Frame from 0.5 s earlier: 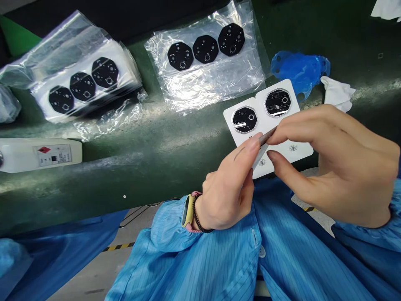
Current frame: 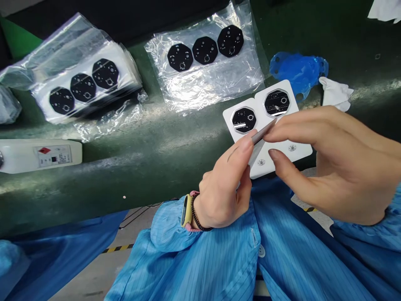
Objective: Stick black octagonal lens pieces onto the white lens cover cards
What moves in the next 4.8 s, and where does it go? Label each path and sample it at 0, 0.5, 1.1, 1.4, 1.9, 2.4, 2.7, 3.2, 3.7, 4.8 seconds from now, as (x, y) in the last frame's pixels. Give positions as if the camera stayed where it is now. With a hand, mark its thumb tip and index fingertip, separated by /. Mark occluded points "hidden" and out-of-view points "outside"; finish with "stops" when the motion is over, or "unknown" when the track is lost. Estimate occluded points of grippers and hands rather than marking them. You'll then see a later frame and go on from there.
white lens cover card: (257, 146) (247, 153) (234, 161) (242, 178) (244, 181) (243, 180) (243, 180) (242, 179) (243, 177) (246, 173)
black octagonal lens piece: hidden (256, 161) (264, 161) (261, 146) (248, 152) (247, 152) (246, 152) (245, 154) (246, 153) (248, 149)
right hand: (276, 141)/(269, 146) (277, 145)/(277, 159) (282, 137)/(283, 149) (274, 123)/(265, 120) (251, 126)/(243, 130) (249, 126)/(249, 136) (250, 127)/(253, 139) (249, 126)/(251, 138) (251, 126)/(253, 148) (269, 149)/(257, 154)

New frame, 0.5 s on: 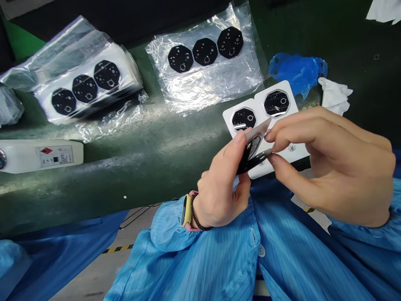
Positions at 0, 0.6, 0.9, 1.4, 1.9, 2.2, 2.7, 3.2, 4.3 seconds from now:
white lens cover card: (246, 153) (233, 161) (241, 177) (243, 181) (241, 180) (242, 180) (241, 179) (242, 177) (245, 172)
black octagonal lens piece: (255, 161) (263, 161) (260, 146) (247, 152) (245, 152) (245, 152) (244, 154) (245, 153) (246, 149)
right hand: (275, 145)/(275, 159) (280, 137)/(281, 149) (272, 124)/(263, 121) (250, 127)/(242, 131) (247, 127)/(247, 137) (249, 128)/(251, 140) (248, 127)/(250, 138) (250, 127)/(252, 148) (267, 149)/(256, 154)

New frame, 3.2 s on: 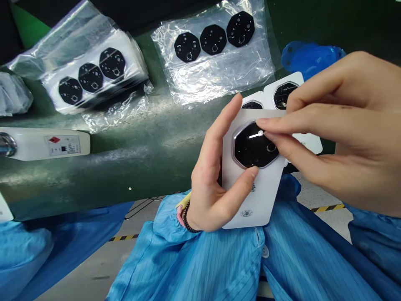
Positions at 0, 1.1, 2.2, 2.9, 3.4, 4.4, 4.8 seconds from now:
white lens cover card: (253, 171) (256, 166) (265, 170) (270, 163) (267, 156) (271, 155) (277, 159)
black octagonal lens piece: (256, 145) (260, 140) (266, 144) (267, 152) (266, 150) (269, 152) (278, 155)
left hand: (259, 171)/(250, 90) (263, 163)/(251, 89) (266, 165)/(255, 94) (262, 173)/(245, 114) (299, 164)/(267, 75) (286, 149)/(276, 117) (279, 175)/(297, 112)
right hand: (264, 115)/(264, 140) (280, 142)/(268, 147) (290, 148)/(309, 175) (294, 150)/(304, 176) (291, 150)/(294, 175) (285, 153)/(286, 171) (292, 151)/(284, 165)

